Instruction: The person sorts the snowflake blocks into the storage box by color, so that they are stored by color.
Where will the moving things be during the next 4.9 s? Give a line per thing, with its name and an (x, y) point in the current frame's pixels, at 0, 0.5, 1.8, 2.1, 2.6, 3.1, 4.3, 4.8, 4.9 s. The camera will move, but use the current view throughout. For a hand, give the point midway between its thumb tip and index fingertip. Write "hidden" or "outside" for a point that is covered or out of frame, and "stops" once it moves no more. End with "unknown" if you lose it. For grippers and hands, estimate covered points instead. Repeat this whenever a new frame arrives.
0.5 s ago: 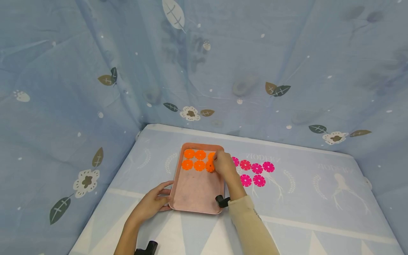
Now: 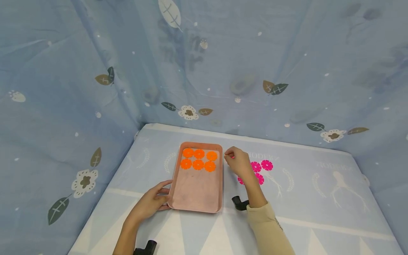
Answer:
magenta snowflake block: (259, 179) (259, 179) (259, 179) (258, 178) (258, 178) (257, 179) (213, 161) (189, 168) (187, 171)
right hand: (223, 155) (245, 164) (259, 179) (259, 180) (259, 179) (260, 176) (215, 157) (191, 164) (189, 167)

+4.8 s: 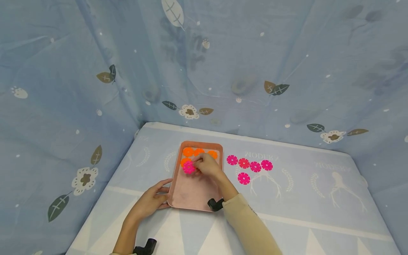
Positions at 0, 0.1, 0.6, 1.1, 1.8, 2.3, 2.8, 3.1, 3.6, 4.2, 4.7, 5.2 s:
magenta snowflake block: (189, 167) (187, 170) (184, 177) stops
magenta snowflake block: (244, 178) (244, 178) (244, 178) (244, 178) (244, 178) (244, 178) (244, 178) (244, 180) (244, 180) (244, 180) (241, 176) (221, 167)
right hand: (191, 163) (189, 166) (185, 172) (191, 167) (223, 169) (243, 171) (245, 179) (244, 180) (246, 179) (247, 178) (244, 174) (223, 163)

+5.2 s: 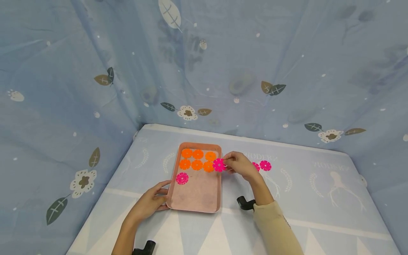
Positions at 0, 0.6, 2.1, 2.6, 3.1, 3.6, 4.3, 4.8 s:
magenta snowflake block: (219, 165) (195, 169) (195, 178) stops
right hand: (222, 162) (196, 166) (219, 164) (243, 163) (263, 159) (268, 165) stops

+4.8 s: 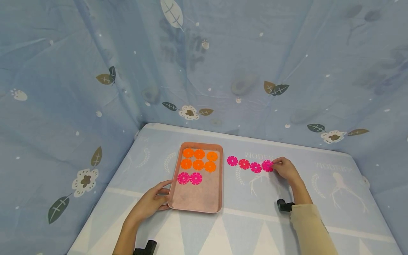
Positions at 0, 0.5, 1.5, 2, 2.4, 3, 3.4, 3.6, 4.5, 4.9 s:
magenta snowflake block: (268, 166) (257, 164) (218, 161) (208, 165) (208, 173) (209, 181) stops
right hand: (271, 165) (260, 161) (220, 157) (210, 161) (209, 168) (210, 169) (222, 164) (231, 164) (256, 165) (257, 167)

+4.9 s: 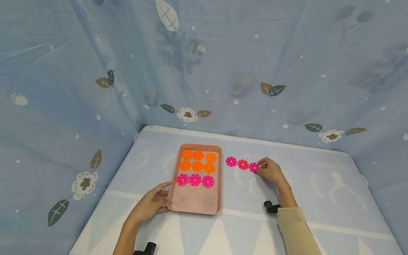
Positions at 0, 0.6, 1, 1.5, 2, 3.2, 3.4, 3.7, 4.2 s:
magenta snowflake block: (255, 168) (255, 167) (256, 168) (246, 166) (220, 165) (181, 193) stops
right hand: (256, 167) (258, 167) (259, 166) (249, 163) (222, 162) (180, 187) (181, 187) (189, 180) (215, 169)

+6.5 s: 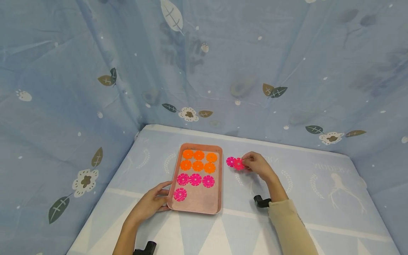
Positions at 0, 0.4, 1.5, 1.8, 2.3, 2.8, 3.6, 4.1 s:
coral pink snowflake block: (240, 164) (228, 164) (193, 180) (194, 192) (194, 195) stops
right hand: (241, 161) (230, 161) (193, 176) (193, 185) (196, 184) (215, 166) (230, 159) (232, 162)

